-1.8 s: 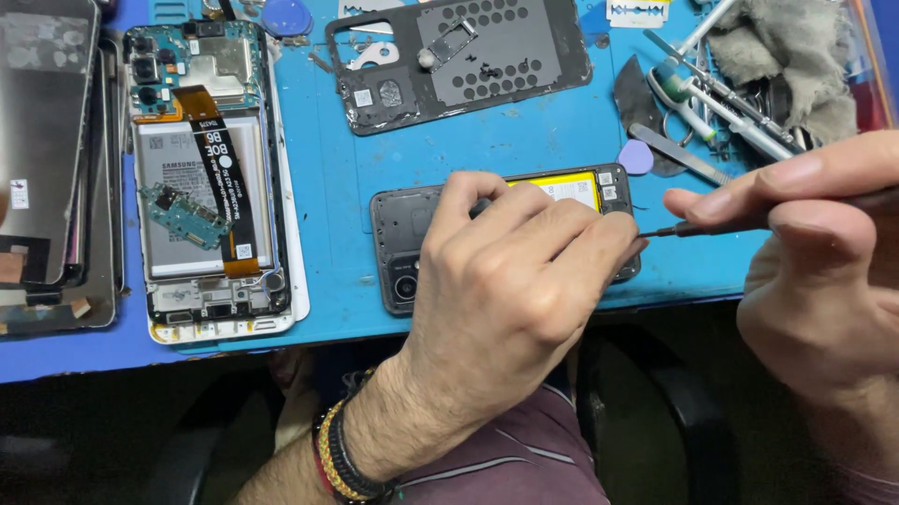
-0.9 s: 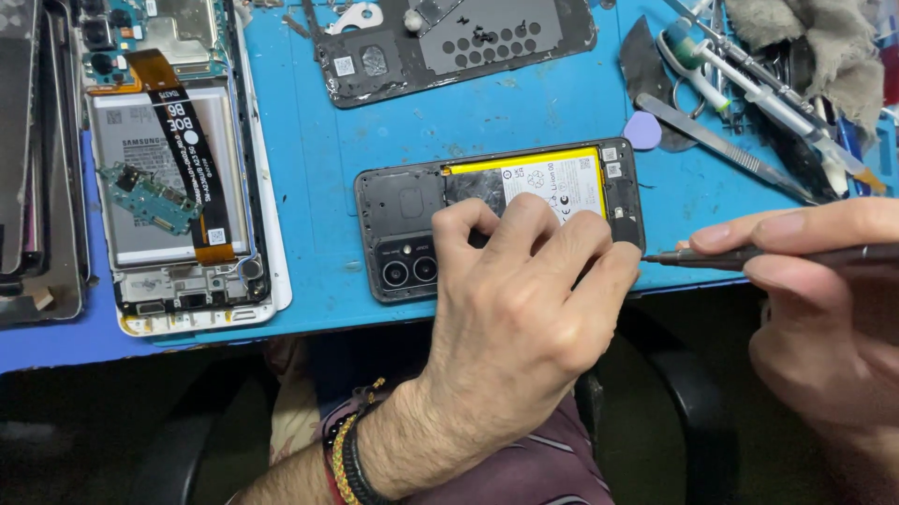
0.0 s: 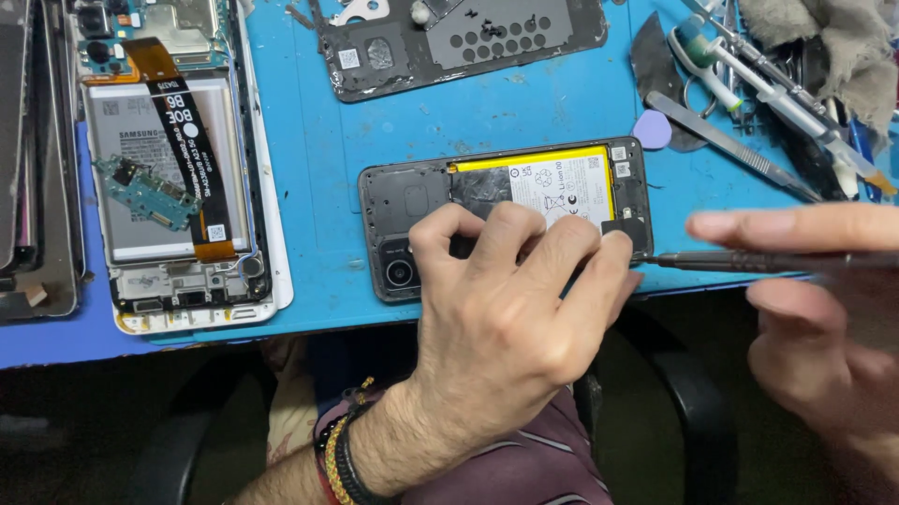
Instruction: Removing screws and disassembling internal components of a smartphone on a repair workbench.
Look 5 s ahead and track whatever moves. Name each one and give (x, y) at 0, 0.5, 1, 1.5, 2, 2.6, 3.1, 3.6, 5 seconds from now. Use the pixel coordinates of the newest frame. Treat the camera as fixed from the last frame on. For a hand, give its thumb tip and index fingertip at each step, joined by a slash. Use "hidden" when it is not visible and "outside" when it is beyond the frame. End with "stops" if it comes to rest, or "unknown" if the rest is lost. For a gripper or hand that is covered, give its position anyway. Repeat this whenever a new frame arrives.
dark precision screwdriver with silver cap: (787, 262) (796, 245) (789, 238) (792, 268) (783, 245) (788, 264) (789, 270) (787, 259) (775, 146)
left hand: (627, 255)/(615, 231) (609, 276)/(621, 267) (612, 275)/(621, 269) (609, 271)/(619, 270) (607, 271)/(617, 267) (609, 271)/(622, 268) (609, 271)/(622, 268) (606, 273)/(620, 271) (604, 272)/(613, 277)
right hand: (778, 273)/(767, 221) (778, 223)/(754, 211) (780, 262)/(764, 162) (705, 256)/(741, 260) (741, 241)/(711, 214) (734, 249)/(763, 219) (729, 256)/(731, 238) (715, 260)/(699, 257) (836, 93)/(792, 41)

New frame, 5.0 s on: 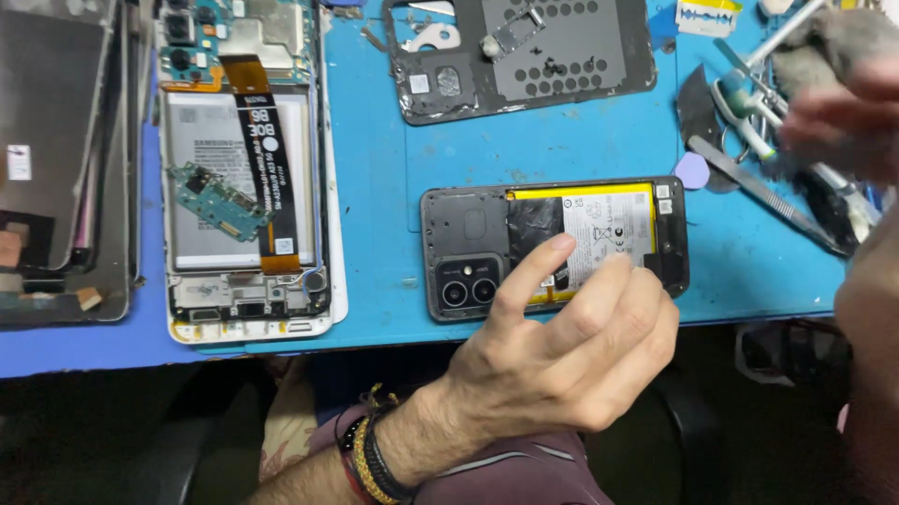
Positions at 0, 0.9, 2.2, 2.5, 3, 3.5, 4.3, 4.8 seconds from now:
dark precision screwdriver with silver cap: (812, 180) (796, 297) (813, 308) (835, 290) (831, 80) (623, 66) (625, 69) (728, 184)
left hand: (649, 289)/(658, 294) (642, 287)/(656, 288) (648, 292)/(661, 295) (661, 289)/(672, 290) (676, 306)/(681, 304) (667, 308)/(672, 294) (682, 349)/(677, 334) (634, 250)/(633, 214)
right hand: (879, 135)/(835, 82) (858, 313)/(824, 270) (744, 310)/(747, 324) (883, 283)/(853, 293) (803, 92)/(812, 44) (623, 68)/(611, 54) (621, 57)/(637, 18) (647, 209)/(641, 206)

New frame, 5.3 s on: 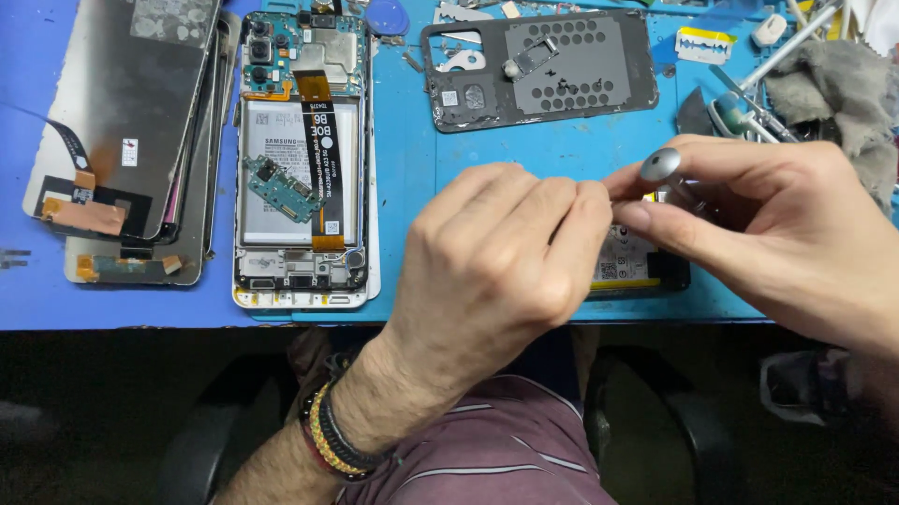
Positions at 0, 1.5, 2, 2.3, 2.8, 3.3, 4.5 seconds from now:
dark precision screwdriver with silver cap: (678, 185) (670, 206) (642, 212) (595, 208) (647, 209) (607, 196) (608, 65)
left hand: (583, 194)/(586, 193) (497, 229)/(507, 219) (532, 266)/(506, 228) (528, 257)/(490, 209) (523, 277)/(525, 271) (527, 284)/(533, 273) (534, 314)/(532, 280)
right hand: (638, 222)/(615, 199) (657, 204)/(660, 235) (580, 217)/(620, 208) (600, 236)/(644, 166) (578, 207)/(642, 195) (594, 198)/(623, 116) (606, 70)/(585, 52)

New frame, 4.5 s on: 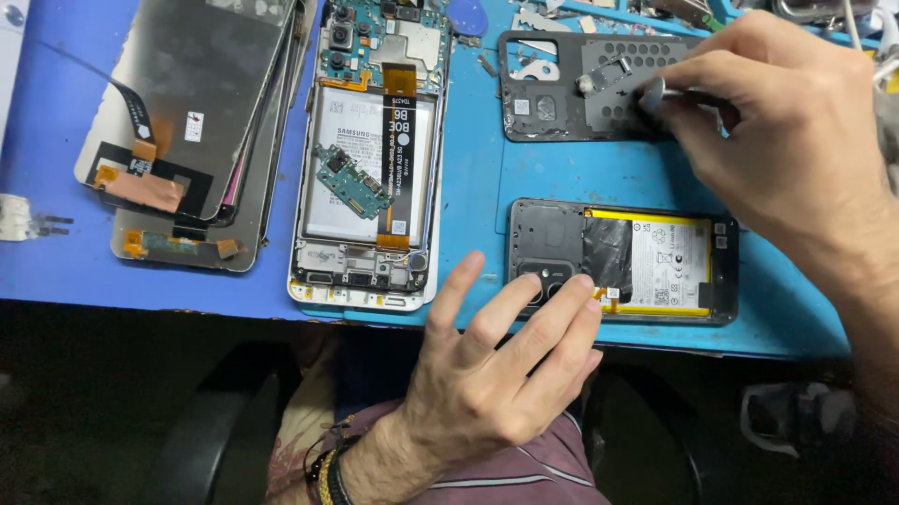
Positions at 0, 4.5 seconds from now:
dark precision screwdriver with silver cap: (685, 97) (634, 136)
left hand: (590, 337)/(596, 304) (450, 484)/(446, 493)
right hand: (682, 101)/(665, 81) (658, 97)/(671, 96)

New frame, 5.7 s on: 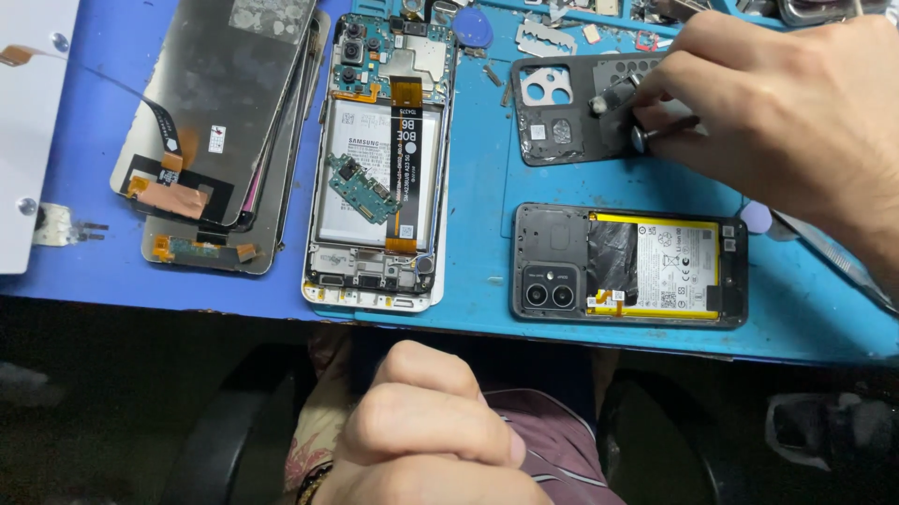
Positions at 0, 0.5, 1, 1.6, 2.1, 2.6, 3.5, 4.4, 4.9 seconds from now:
dark precision screwdriver with silver cap: (666, 132) (711, 117) (751, 237) (801, 232) (772, 223) (775, 137) (741, 177) (748, 223) (712, 236)
dark gray phone back cover: (615, 108) (628, 91) stops
tiny black screw: hidden hidden (680, 184) (690, 196) hidden hidden (580, 220) (591, 229) (606, 229)
left hand: (529, 489)/outside (592, 382)/(607, 376) (665, 208)/(663, 203) (670, 210)/(686, 207) (673, 231)/(660, 219) (554, 193)/(567, 190) (564, 219)/(572, 212) (582, 223)/(574, 225) (579, 223)/(582, 219)
right hand: (667, 108)/(669, 91) (690, 118)/(682, 93) (680, 233)/(685, 192) (686, 219)/(721, 182) (678, 218)/(701, 183) (897, 113)/(801, 74) (806, 157)/(776, 157) (855, 204)/(791, 233) (630, 238)/(619, 207)

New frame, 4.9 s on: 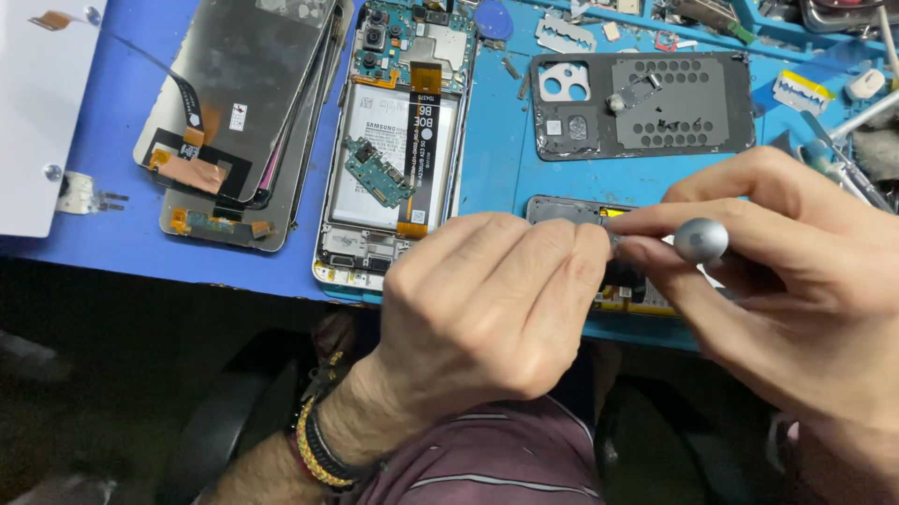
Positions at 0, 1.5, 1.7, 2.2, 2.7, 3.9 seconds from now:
dark precision screwdriver with silver cap: (719, 252) (777, 235) (763, 233) (779, 211) (777, 208) (760, 303)
tiny black screw: (614, 241) (660, 225) hidden hidden hidden hidden
left hand: (586, 235)/(589, 231) (651, 205)/(632, 211) (642, 204)/(639, 208) (669, 235)/(690, 220) (670, 213)/(693, 206) (671, 223)/(672, 231)
right hand: (638, 250)/(628, 219) (683, 232)/(683, 221) (670, 239)/(671, 218) (695, 234)/(698, 228) (701, 224)/(700, 234) (696, 247)/(701, 213)

